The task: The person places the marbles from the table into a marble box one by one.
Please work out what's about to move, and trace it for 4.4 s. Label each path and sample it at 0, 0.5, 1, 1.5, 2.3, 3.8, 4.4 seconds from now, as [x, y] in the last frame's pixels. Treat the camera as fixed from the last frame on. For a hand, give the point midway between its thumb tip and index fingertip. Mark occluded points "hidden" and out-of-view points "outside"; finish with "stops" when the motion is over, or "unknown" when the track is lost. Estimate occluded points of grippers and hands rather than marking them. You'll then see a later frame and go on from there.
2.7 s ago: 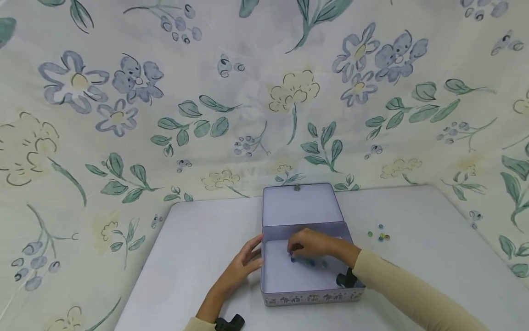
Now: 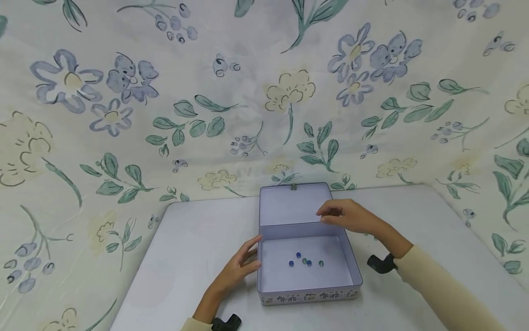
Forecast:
reddish-brown marble: [382, 236] [382, 236] [382, 236] [382, 236] [383, 237] [376, 227] [348, 221]
right hand: [305, 218] [344, 215] [363, 222] [367, 233] [368, 235] [361, 228] [333, 221]

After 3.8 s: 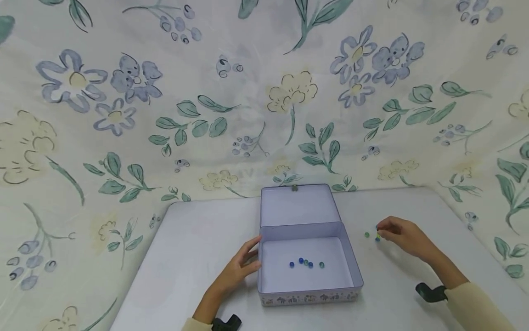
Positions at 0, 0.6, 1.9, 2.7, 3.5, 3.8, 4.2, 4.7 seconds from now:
reddish-brown marble: [378, 229] [350, 223] [303, 218] [292, 227] [287, 235] [284, 237] [284, 245] [281, 246]
right hand: [362, 229] [335, 222] [289, 218] [278, 228] [272, 234] [270, 237] [270, 244] [267, 246]

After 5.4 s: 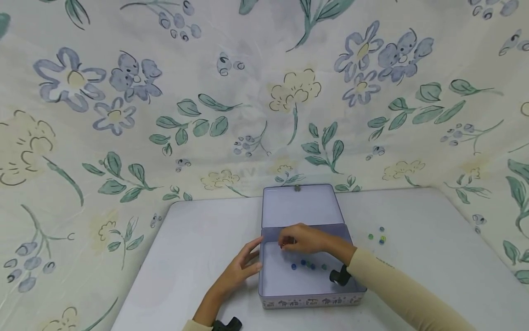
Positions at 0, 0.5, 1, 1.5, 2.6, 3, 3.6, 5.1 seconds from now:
reddish-brown marble: [282, 247] [285, 255] [287, 259] [288, 262] stops
right hand: [268, 248] [271, 255] [273, 259] [274, 261] [271, 251] [278, 244] [295, 234] [351, 214]

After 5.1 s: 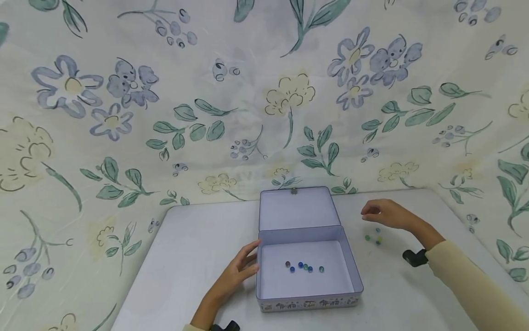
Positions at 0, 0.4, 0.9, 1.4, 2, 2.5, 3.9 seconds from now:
teal-blue marble: [378, 230] [378, 230] [378, 230] [378, 230] [378, 230] [377, 230] [364, 218]
right hand: [347, 216] [351, 219] [358, 224] [359, 227] [360, 230] [361, 230] [349, 218]

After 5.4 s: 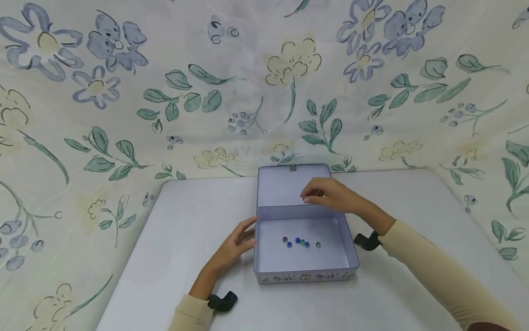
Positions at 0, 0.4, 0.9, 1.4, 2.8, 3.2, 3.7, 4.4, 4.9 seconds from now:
teal-blue marble: [303, 199] [287, 205] [277, 217] [265, 230] [268, 240] [268, 241] [269, 243] [270, 243] [291, 245]
right hand: [290, 200] [275, 206] [263, 217] [252, 229] [254, 241] [255, 242] [255, 243] [255, 243] [269, 226]

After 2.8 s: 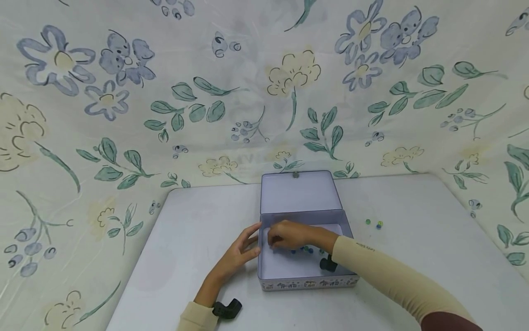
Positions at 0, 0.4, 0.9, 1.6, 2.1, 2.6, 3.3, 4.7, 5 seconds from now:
teal-blue marble: [271, 245] [271, 246] [272, 247] [273, 247] [293, 248] stops
right hand: [258, 247] [259, 248] [259, 249] [259, 249] [272, 232] [302, 217] [340, 210] [364, 221] [365, 223]

